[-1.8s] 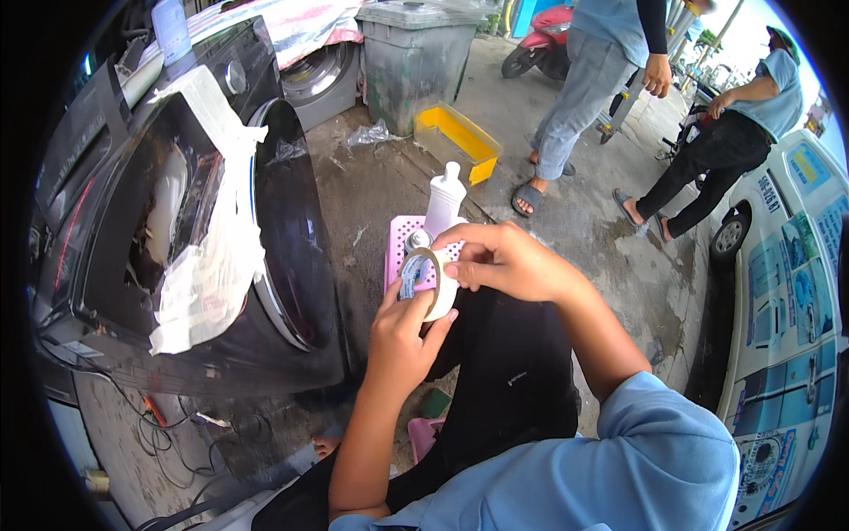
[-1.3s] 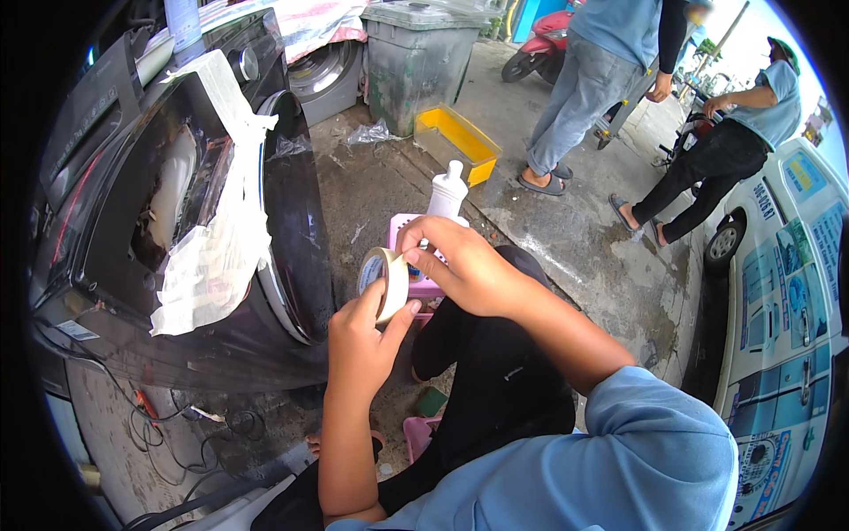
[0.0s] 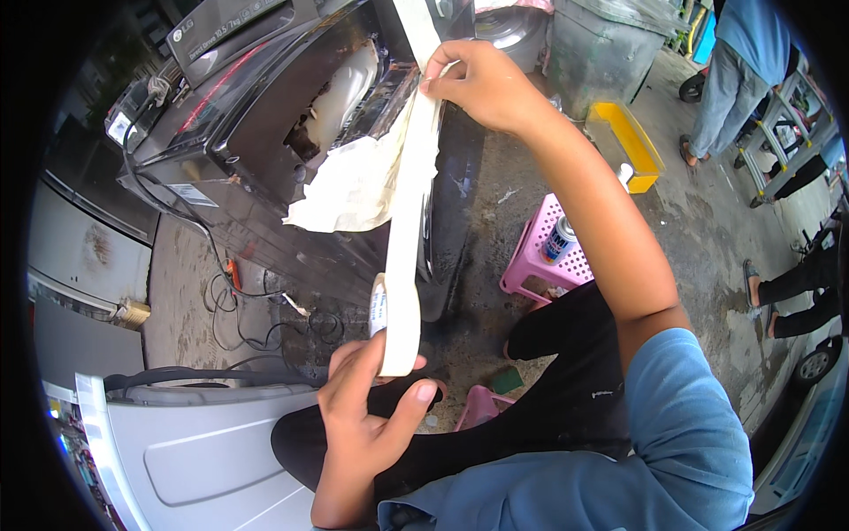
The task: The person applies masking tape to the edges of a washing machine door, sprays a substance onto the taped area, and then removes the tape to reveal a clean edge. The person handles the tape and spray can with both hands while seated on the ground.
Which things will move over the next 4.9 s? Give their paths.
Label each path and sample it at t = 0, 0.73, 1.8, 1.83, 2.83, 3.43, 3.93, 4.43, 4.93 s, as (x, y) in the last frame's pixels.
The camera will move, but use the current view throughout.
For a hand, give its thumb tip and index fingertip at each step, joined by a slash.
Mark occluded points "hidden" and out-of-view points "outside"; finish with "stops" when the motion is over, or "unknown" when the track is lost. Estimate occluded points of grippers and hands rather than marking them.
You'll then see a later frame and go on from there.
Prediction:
roll of masking tape: (395, 327) (395, 299) (399, 296) (399, 294) (403, 278) (410, 278) (394, 279) (433, 286) (417, 260)
left hand: (425, 382)/(397, 331) (410, 334)/(388, 286) (412, 321)/(391, 281) (414, 320)/(392, 280) (416, 298)/(389, 267) (424, 294)/(399, 265) (406, 274)/(406, 295) (440, 253)/(413, 235) (411, 220)/(406, 236)
right hand: (425, 88)/(434, 82) (429, 78)/(436, 69) (428, 97)/(433, 91) (428, 102)/(432, 96) (411, 135)/(414, 130) (425, 138)/(427, 125) (401, 164)/(406, 153) (402, 173)/(409, 156) (395, 183)/(406, 168)

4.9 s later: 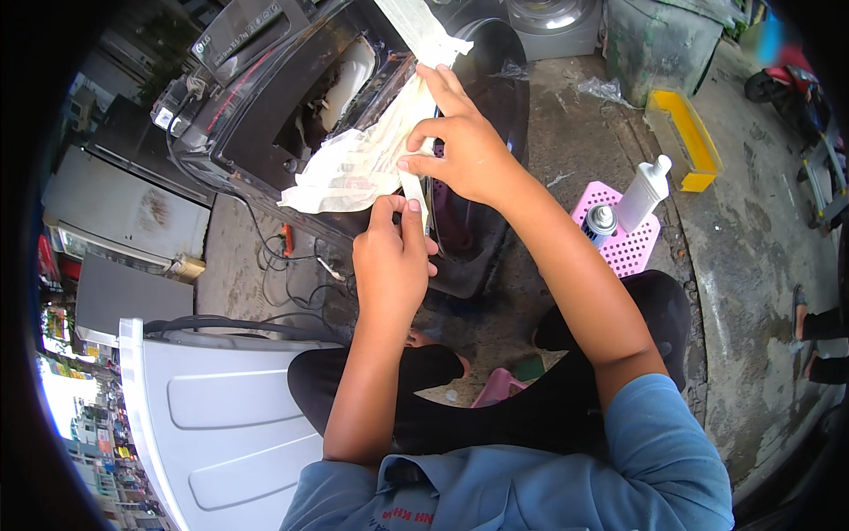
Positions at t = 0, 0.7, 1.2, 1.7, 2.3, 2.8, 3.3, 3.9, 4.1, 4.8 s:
roll of masking tape: (422, 239) (482, 292) (458, 325) (415, 315) (461, 290) (486, 298) (474, 312) (483, 328) (471, 321) (431, 301)
spray paint can: (597, 226) (597, 226) (597, 226) (597, 226) (597, 226) (597, 226) (597, 226) (598, 224) (646, 187) (606, 232)
left hand: (416, 202)/(415, 216) (490, 292)/(484, 293) (471, 328)/(463, 318) (402, 310)/(381, 271) (454, 301)/(418, 242) (492, 306)/(474, 245) (484, 327)/(469, 261) (480, 345)/(475, 277) (473, 331)/(463, 273) (428, 306)/(430, 266)
right hand: (407, 165)/(418, 151) (406, 173)/(414, 164) (415, 191)/(418, 182) (424, 301)/(439, 280) (461, 283)/(449, 257) (478, 161)/(481, 126) (485, 72)/(495, 51) (601, 217)/(625, 192) (673, 159)/(654, 149) (633, 188)/(643, 143)

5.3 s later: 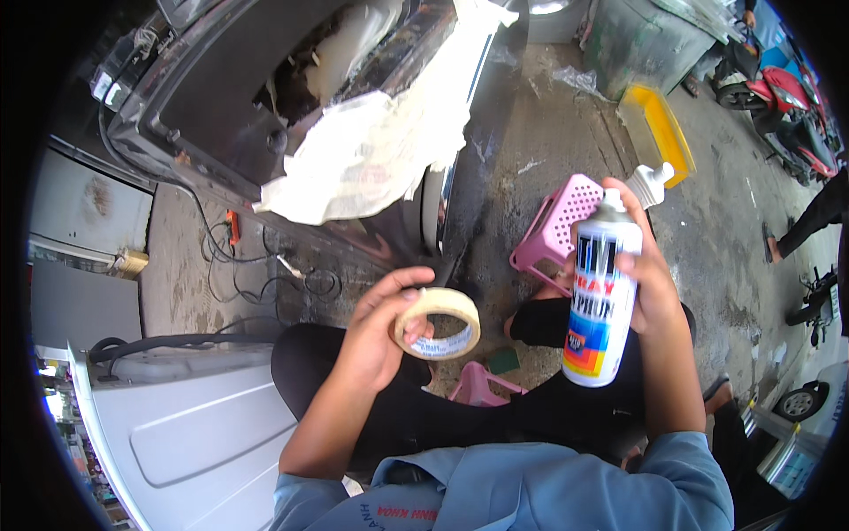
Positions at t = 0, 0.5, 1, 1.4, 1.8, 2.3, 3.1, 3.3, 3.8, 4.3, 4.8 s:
roll of masking tape: (438, 324) (450, 332) (469, 343) (463, 343) (463, 341) (460, 336) (467, 337) (469, 337) (470, 338) (469, 336) (466, 326)
spray paint can: (601, 297) (700, 231) (628, 320) (659, 169) (635, 242) (657, 193) (561, 319) (634, 224) (642, 208) (651, 193) (656, 168)
left hand: (410, 296)/(430, 275) (441, 314)/(448, 291) (461, 334)/(467, 306) (454, 338)/(459, 309) (455, 337)/(460, 310) (454, 333)/(460, 308) (461, 336)/(468, 309) (463, 337)/(468, 310) (466, 341)/(471, 312) (466, 338)/(470, 314) (465, 325)/(468, 306)
right hand: (626, 259)/(599, 184) (688, 259)/(728, 132) (546, 391)/(607, 263) (621, 142)/(648, 47) (562, 318)/(609, 157) (601, 197)/(643, 88) (527, 396)/(513, 309) (574, 306)/(593, 167) (595, 235)/(624, 129) (594, 219)/(629, 116) (591, 201)/(626, 99)

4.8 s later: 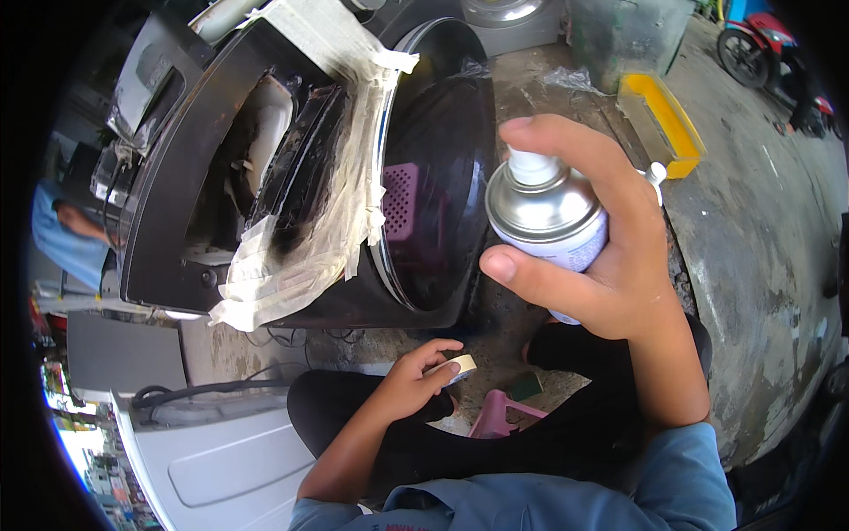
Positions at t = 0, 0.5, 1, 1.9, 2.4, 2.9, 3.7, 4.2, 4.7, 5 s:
roll of masking tape: (459, 368) (478, 353) (476, 357) (474, 361) hidden hidden (520, 326) (500, 348) (504, 388) (465, 390)
spray paint can: (549, 226) (592, 220) (574, 233) (531, 371) (431, 448) (436, 417) (586, 228) (584, 223) (617, 204) (459, 213)
left hand: (456, 367)/(461, 347) (483, 351)/(484, 333) (483, 358)/(486, 337) (473, 372)/(478, 332) (466, 355)/(473, 347) (476, 364)/(475, 365) (514, 354)/(517, 336) (494, 370)/(500, 351) (487, 410)/(500, 393) (453, 415)/(465, 396)
right hand: (501, 265)/(514, 133) (545, 248)/(586, 99) (535, 268)/(574, 124) (491, 472)/(472, 348) (428, 493)/(359, 476) (429, 464)/(360, 438) (575, 229)/(591, 175) (572, 216)/(591, 174) (608, 166)/(624, 68) (442, 264)/(406, 122)

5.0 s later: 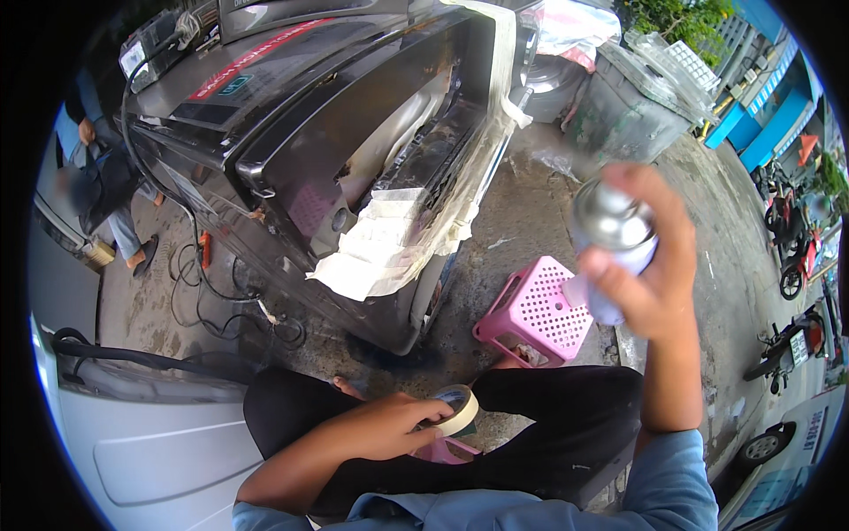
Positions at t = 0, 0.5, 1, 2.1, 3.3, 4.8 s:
roll of masking tape: (451, 410) (436, 413) (441, 408) (529, 310) (531, 301) (525, 323)
spray paint can: (613, 250) (584, 320) (560, 302) (595, 319) (590, 311) hidden
left hand: (440, 433)/(448, 416) (423, 436)/(431, 414) (425, 432)/(433, 414) (522, 333)/(530, 326) (526, 322)/(531, 313) (506, 450)/(495, 436)
right hand: (576, 279)/(602, 187) (563, 325)/(581, 243) (555, 307)/(572, 261) (591, 325)/(600, 285) (586, 324)/(596, 292) (544, 323)/(547, 307)

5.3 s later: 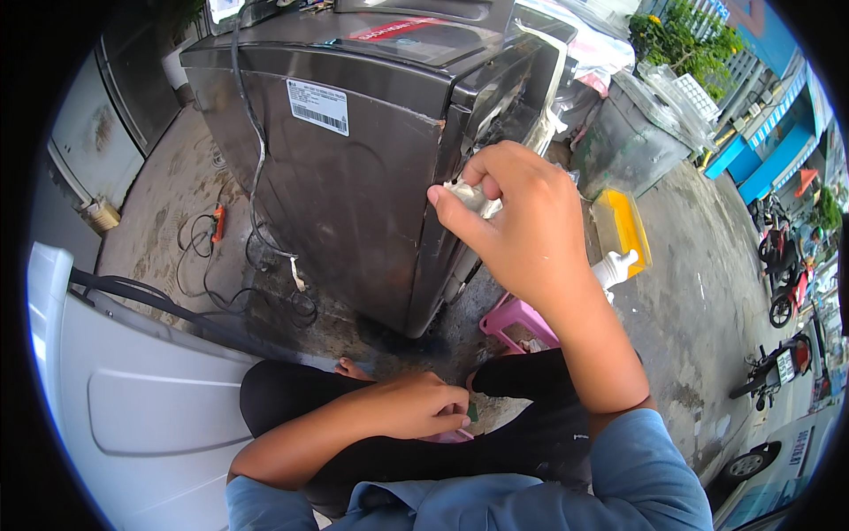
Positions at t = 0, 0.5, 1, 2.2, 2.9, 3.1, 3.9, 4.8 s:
sheet of overlapping masking tape strips: (474, 199) (500, 190) (499, 205) (501, 207) (501, 204) (499, 205) (493, 192) (495, 178)
left hand: (466, 422)/(457, 415) (456, 418)/(447, 412) (460, 418)/(455, 410) (448, 420)/(452, 408) (448, 412)/(447, 403) (445, 409)/(443, 399) (460, 249)/(482, 220) (458, 247)/(466, 232)
right hand: (442, 196)/(481, 187) (510, 207)/(519, 218) (484, 168)/(491, 145) (494, 232)/(503, 186) (542, 230)/(543, 221) (521, 236)/(537, 223) (501, 210)/(509, 177) (483, 208)/(490, 190)

